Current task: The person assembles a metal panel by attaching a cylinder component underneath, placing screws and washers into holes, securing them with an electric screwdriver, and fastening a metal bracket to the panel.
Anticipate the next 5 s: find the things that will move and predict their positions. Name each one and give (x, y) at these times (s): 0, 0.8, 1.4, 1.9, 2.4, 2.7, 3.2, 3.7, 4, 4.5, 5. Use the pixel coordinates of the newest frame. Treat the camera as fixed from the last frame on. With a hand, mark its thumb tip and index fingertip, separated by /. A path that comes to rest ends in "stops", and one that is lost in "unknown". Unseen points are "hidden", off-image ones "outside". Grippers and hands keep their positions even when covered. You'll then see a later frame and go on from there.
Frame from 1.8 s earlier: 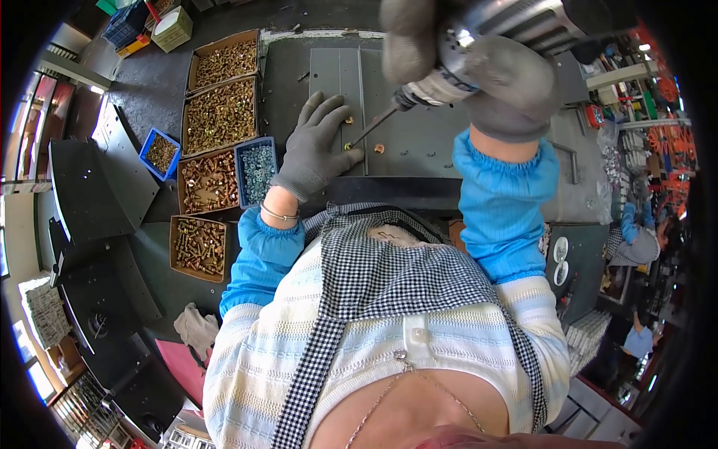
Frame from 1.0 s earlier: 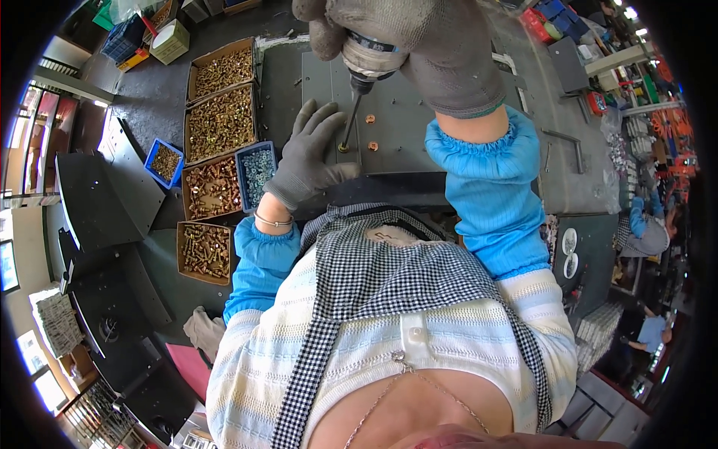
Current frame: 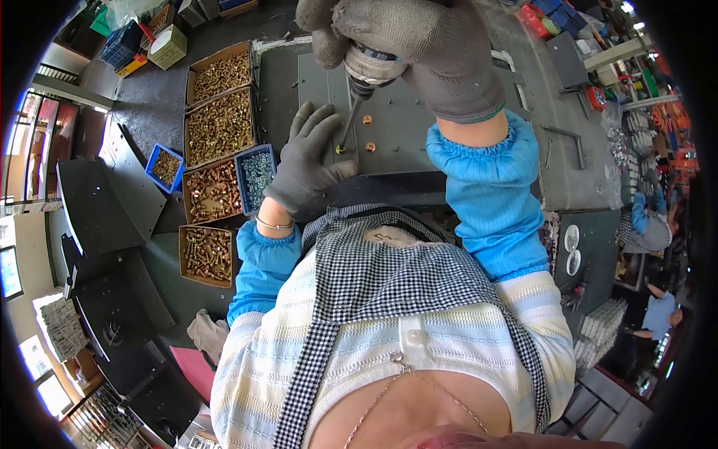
silver pneumatic screwdriver with orange hose: (374, 61) (357, 72) (358, 71) (366, 72) (360, 71) (361, 67) (356, 61) (349, 62) (352, 62) outside (456, 9)
gray metal panel assembly: (409, 121) (409, 121) (409, 121) (409, 121) (409, 121) (409, 121) (407, 120) (407, 119) (408, 120) (430, 103) (422, 108)
right hand: (348, 12)/outside (306, 52)/outside (310, 26)/outside (330, 25)/outside (329, 32)/outside (317, 38)/outside (330, 27)/outside (320, 17)/outside (316, 23)/outside (286, 53)/(281, 4) outside

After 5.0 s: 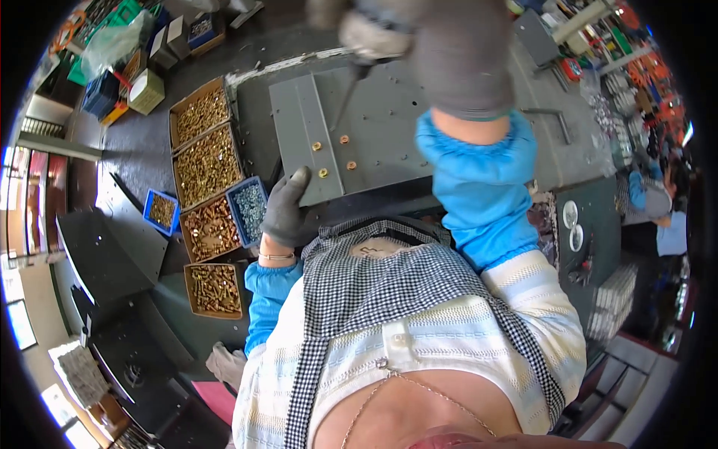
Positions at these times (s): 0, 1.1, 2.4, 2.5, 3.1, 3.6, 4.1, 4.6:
silver pneumatic screwdriver with orange hose: (379, 31) outside (618, 64) (606, 56) (453, 16) (364, 40) outside (176, 2)
gray metal panel assembly: (393, 120) (438, 109) (415, 122) (392, 121) stops
left hand: (303, 174)/(323, 173) (304, 193)/(301, 171) (300, 159)/(275, 133) (304, 154)/(277, 124) (322, 157)/(314, 132) (321, 159)/(317, 140) (308, 159)/(309, 147) (295, 154)/(295, 143)
right hand: outside (223, 98)/(212, 36) unknown

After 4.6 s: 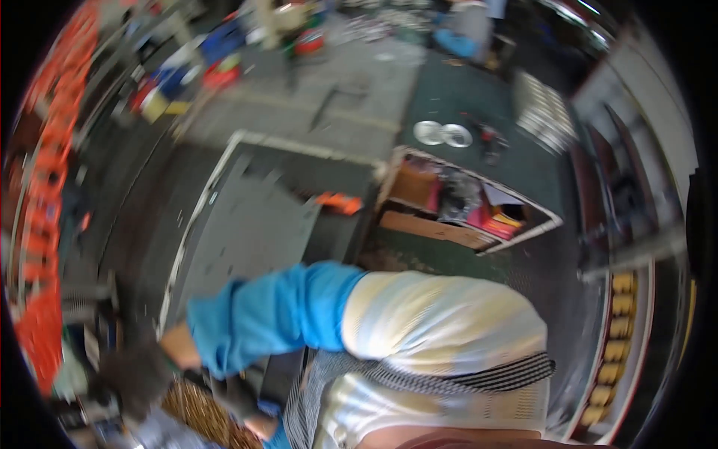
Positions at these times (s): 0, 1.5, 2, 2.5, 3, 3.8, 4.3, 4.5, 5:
silver pneumatic screwdriver with orange hose: (95, 409) (256, 85) (312, 144) (323, 146) stops
gray metal panel assembly: (249, 247) (244, 270) (247, 272) stops
left hand: (225, 366)/(219, 358) (228, 361)/(212, 353) (245, 316)/(219, 320) (284, 306)/(244, 307) (282, 308)/(247, 307) stops
right hand: (139, 423)/(110, 402) (264, 98)/(255, 77) (320, 153)/(318, 138) (300, 197)/(293, 195) (308, 202)/(300, 202) (327, 222)/(315, 214) (324, 218)/(316, 207) (329, 221)/(318, 206) (323, 232)/(316, 216)

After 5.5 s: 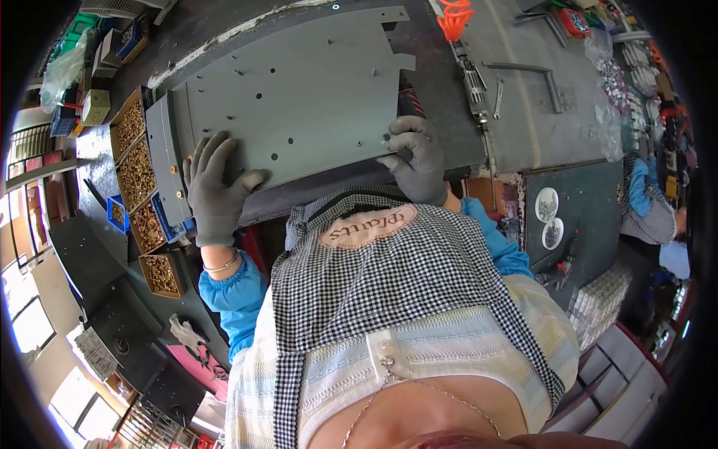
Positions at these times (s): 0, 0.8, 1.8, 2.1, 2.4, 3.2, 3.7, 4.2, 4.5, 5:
gray metal panel assembly: (282, 106) (283, 106) (281, 104) (273, 112) (265, 113) (237, 25) (245, 33) (245, 42) stops
left hand: (261, 174)/(230, 141) (244, 166)/(227, 152) (250, 168)/(225, 153) (249, 193)/(211, 176) (214, 183)/(198, 175) (162, 26)/(152, 16) (160, 35)/(153, 27) (165, 28)/(154, 22) (167, 22)/(154, 22) (166, 22)/(152, 24)
right hand: (374, 164)/(388, 143) (375, 166)/(391, 142) (378, 161)/(391, 137) (380, 157)/(387, 134) (386, 148)/(378, 124) (355, 23)/outside (419, 123)/(435, 113) stops

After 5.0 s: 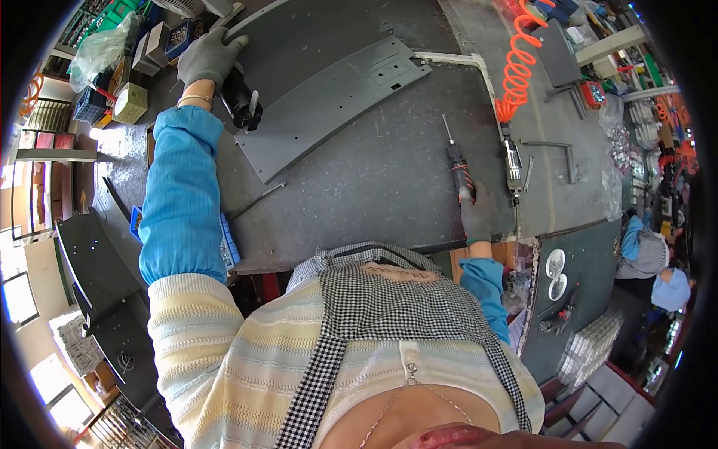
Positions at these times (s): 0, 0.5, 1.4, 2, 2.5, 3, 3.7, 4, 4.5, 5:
gray metal panel assembly: (320, 85) (317, 83) (312, 82) (313, 84) (319, 82) (327, 73) (390, 84) (395, 104) (397, 136) (402, 151)
black and orange electric screwdriver: (461, 175) (461, 172) (462, 173) (463, 174) (458, 171) (456, 171) (495, 172) stops
left hand: (245, 38)/(226, 33) (246, 36)/(226, 32) (237, 44)/(234, 19) (241, 42)/(229, 27) (241, 37)/(232, 25) (279, 11)/(270, 5) (355, 25)/(348, 5) (366, 41)/(360, 25) (375, 64)/(368, 49) (374, 77)/(369, 59)
right hand: (464, 190)/(475, 183) (464, 190)/(475, 182) (465, 190)/(476, 183) (464, 190)/(475, 183) (453, 189)/(472, 181) (451, 191)/(468, 187) (487, 187)/(496, 188) (491, 187)/(501, 187) stops

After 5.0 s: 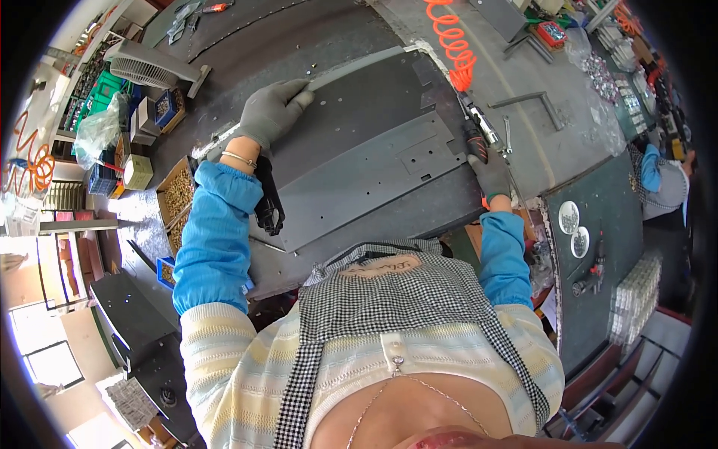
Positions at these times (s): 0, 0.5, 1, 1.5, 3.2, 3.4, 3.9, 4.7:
gray metal panel assembly: (359, 150) (358, 144) (359, 149) (354, 153) (363, 146) (361, 147) (363, 147) (374, 143)
left hand: (309, 96)/(305, 83) (310, 95)/(305, 81) (319, 101)/(292, 92) (317, 102)/(292, 95) (312, 110)/(287, 97) (311, 109)/(286, 97) (313, 105)/(289, 94) (310, 91)/(299, 88)

